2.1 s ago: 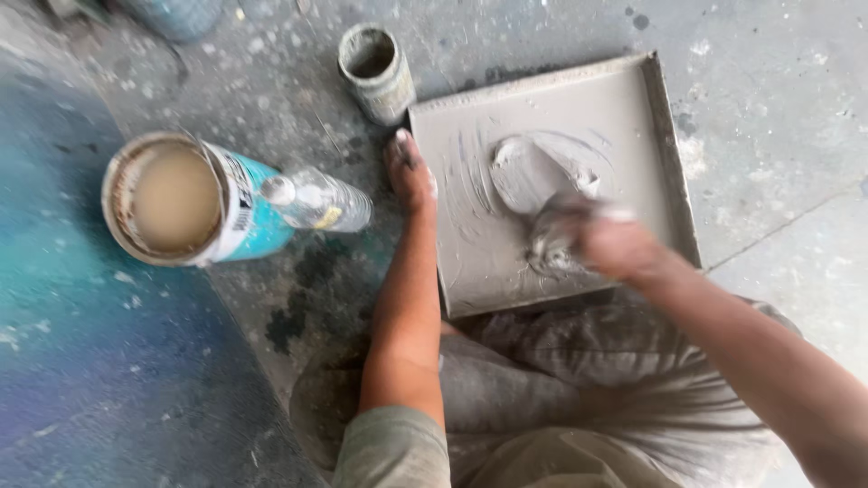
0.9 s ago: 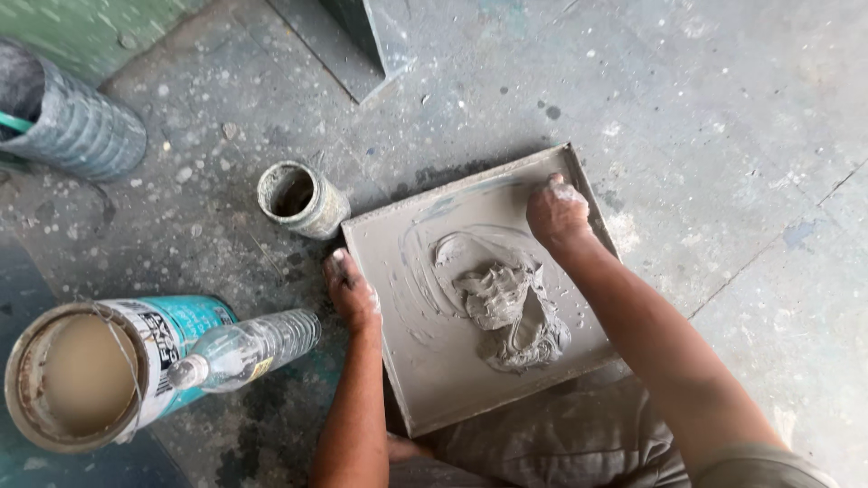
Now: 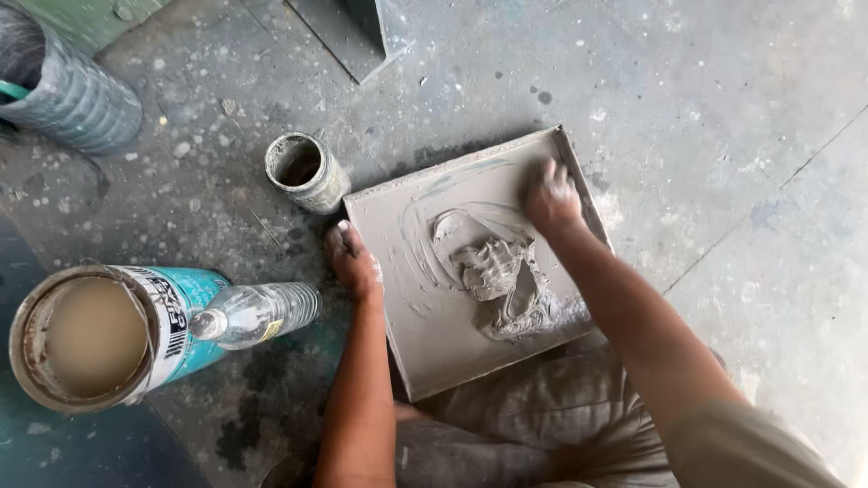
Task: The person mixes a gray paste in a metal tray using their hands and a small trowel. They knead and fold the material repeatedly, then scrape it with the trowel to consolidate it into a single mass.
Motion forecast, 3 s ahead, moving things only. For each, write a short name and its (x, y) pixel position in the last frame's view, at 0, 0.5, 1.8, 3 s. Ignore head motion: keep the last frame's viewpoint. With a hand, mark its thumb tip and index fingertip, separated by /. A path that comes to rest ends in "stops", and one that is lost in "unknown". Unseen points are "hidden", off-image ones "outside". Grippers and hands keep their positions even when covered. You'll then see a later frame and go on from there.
lump of gray paste: (502, 275) (502, 275) (502, 275) (491, 261)
right hand: (530, 179)/(544, 155) (586, 280)/(593, 290) (537, 304)/(533, 292) (514, 277)/(510, 253)

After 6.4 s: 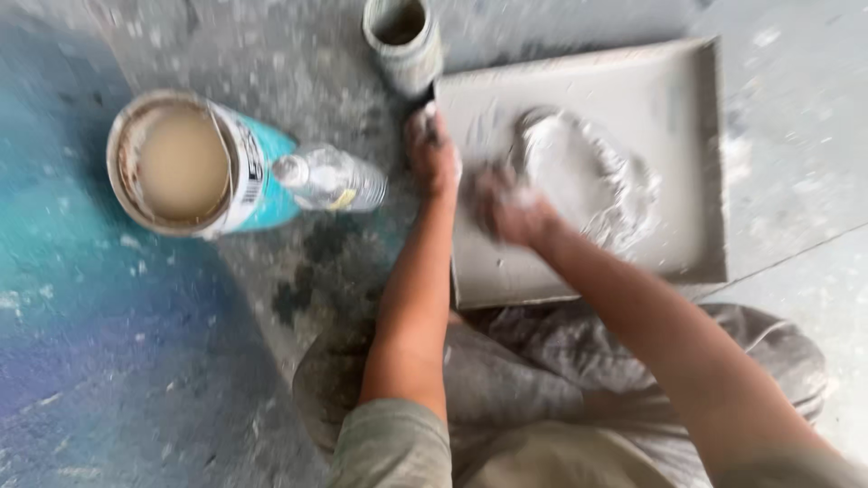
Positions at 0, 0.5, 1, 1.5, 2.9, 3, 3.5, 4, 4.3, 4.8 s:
lump of gray paste: (580, 179) (583, 186) (587, 177) (573, 194) (577, 183) (578, 181) (575, 183) (581, 173) (593, 205) (588, 178)
left hand: (433, 103)/(427, 102) (437, 113)/(429, 111) (433, 104)/(434, 107) (434, 123)/(426, 123) (433, 102)/(430, 103) (433, 102)/(432, 102) (433, 110)/(428, 109) (434, 115)/(430, 114) (442, 105)/(439, 109) (441, 115)/(434, 115)
right hand: (490, 219)/(483, 199) (526, 193)/(523, 162) (533, 219)/(517, 219) (600, 147)/(600, 122) (533, 231)/(525, 241) (614, 253)/(576, 239) (593, 295)/(548, 302) (506, 145)/(506, 118) (615, 180)/(631, 181) (501, 170)/(506, 130)

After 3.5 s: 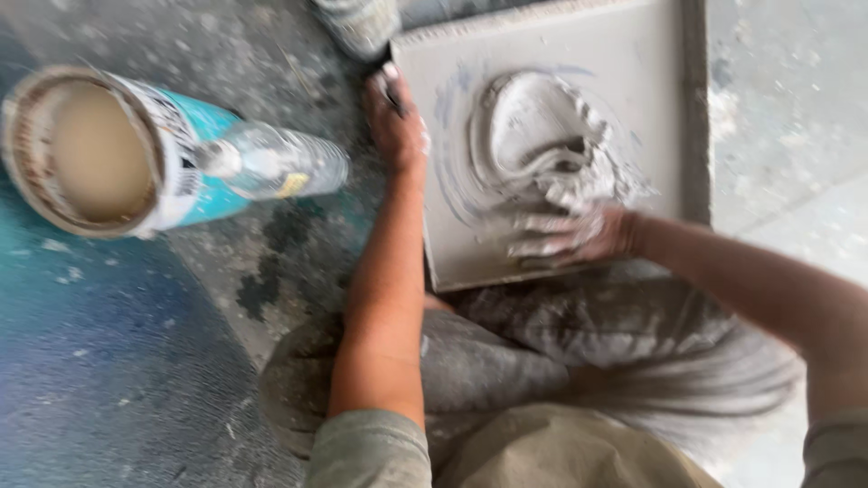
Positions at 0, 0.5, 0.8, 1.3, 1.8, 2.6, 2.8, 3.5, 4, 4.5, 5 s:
lump of gray paste: (549, 142) (555, 131) (568, 165) (562, 137) (561, 122) (559, 156) (549, 151) (531, 144) (509, 162) (496, 165) (519, 138)
left hand: (391, 67)/(386, 68) (392, 73)/(389, 74) (400, 61)/(399, 67) (400, 74)/(393, 74) (397, 58)/(392, 59) (398, 66)/(389, 66) (397, 62)/(389, 63) (375, 71)/(361, 67) (377, 64)/(373, 66) (388, 72)/(385, 73) (382, 53)/(378, 51)
right hand: (571, 259)/(526, 269) (474, 105)/(473, 74) (590, 137)/(607, 137) (470, 133)/(473, 88) (565, 191)/(545, 169) (619, 92)/(631, 69) (622, 188)/(633, 174) (609, 128)/(623, 108) (497, 145)/(477, 128) (450, 115)/(445, 80) (524, 220)/(510, 211)

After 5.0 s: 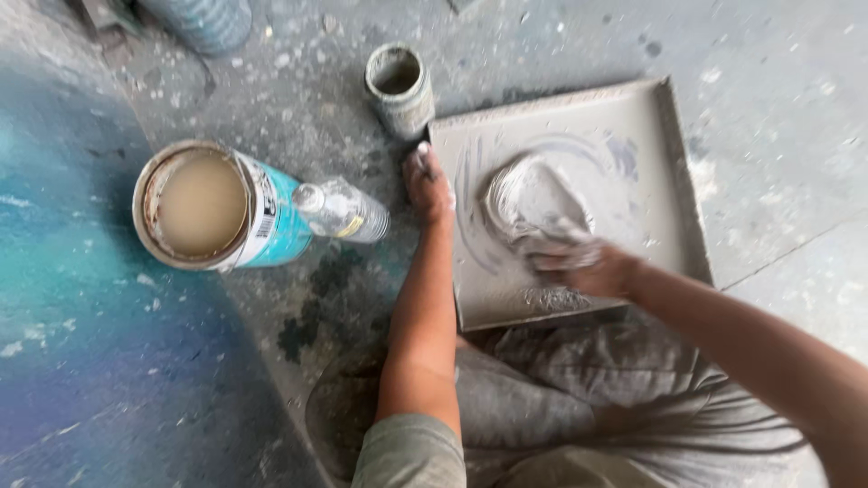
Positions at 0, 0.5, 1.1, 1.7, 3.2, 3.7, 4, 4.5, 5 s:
lump of gray paste: (537, 206) (538, 219) (540, 208) (557, 219) (553, 208) (571, 207) (543, 208) (520, 186) (538, 207)
right hand: (546, 277)/(533, 269) (622, 286)/(610, 288) (477, 203)/(473, 177) (577, 210)/(570, 213) (556, 218)/(563, 194) (525, 205)/(537, 148) (538, 217)/(543, 195) (530, 182)/(543, 153) (585, 259)/(584, 243)

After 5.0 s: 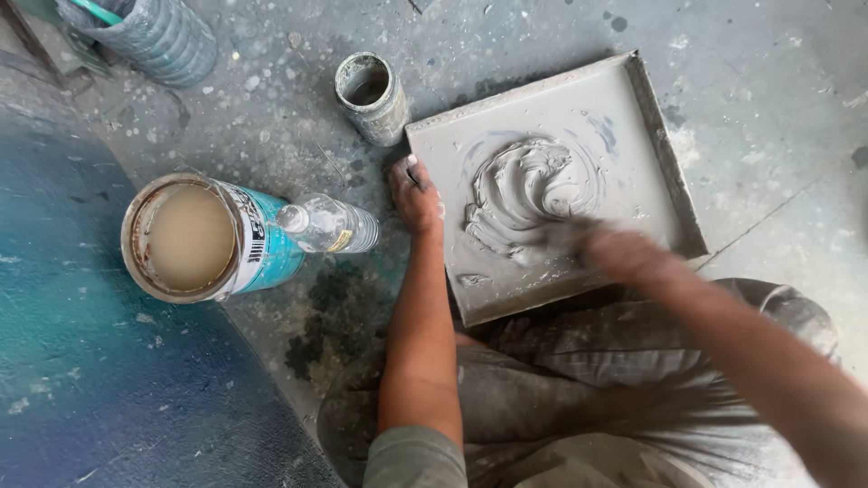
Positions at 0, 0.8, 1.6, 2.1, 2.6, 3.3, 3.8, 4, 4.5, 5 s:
lump of gray paste: (529, 197) (524, 196) (536, 198) (544, 209) (525, 196) (525, 186) (548, 190) stops
left hand: (413, 153)/(407, 153) (415, 160)/(409, 162) (405, 165)/(404, 169) (418, 161)/(410, 160) (413, 164)/(407, 165) (411, 159)/(405, 160) (407, 175)/(405, 179) stops
right hand: (582, 243)/(580, 227) (543, 301)/(514, 299) (510, 170)/(511, 133) (543, 220)/(550, 198) (446, 193)/(442, 165) (572, 206)/(541, 199) (567, 119)/(559, 106) (592, 106)/(598, 87) (585, 136)/(606, 125) (603, 133)/(600, 103)

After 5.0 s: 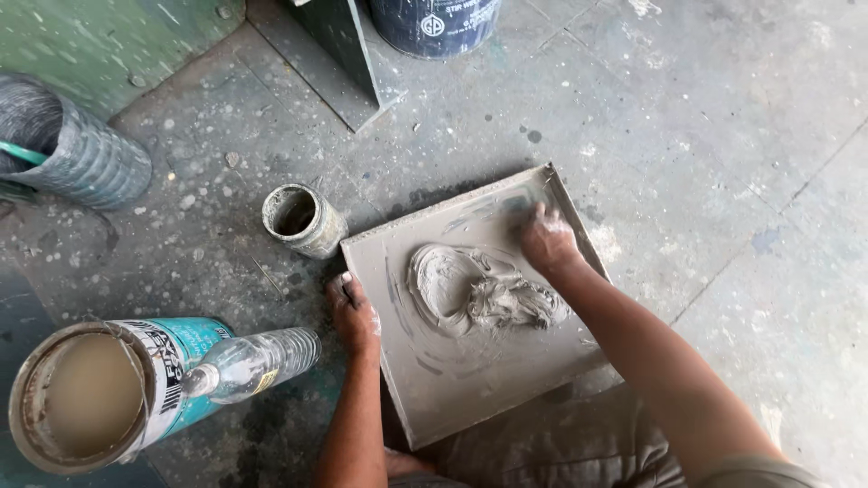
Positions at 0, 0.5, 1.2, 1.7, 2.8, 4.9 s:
left hand: (349, 279)/(347, 277) (346, 275)/(344, 277) (348, 275)/(347, 276) (350, 277)/(346, 277) (357, 262)/(353, 265) (358, 266)/(354, 267)
right hand: (533, 226)/(526, 199) (532, 202)/(550, 170) (503, 244)/(493, 224) (526, 198)/(515, 185) (557, 333)/(562, 328) (526, 372)/(498, 367)

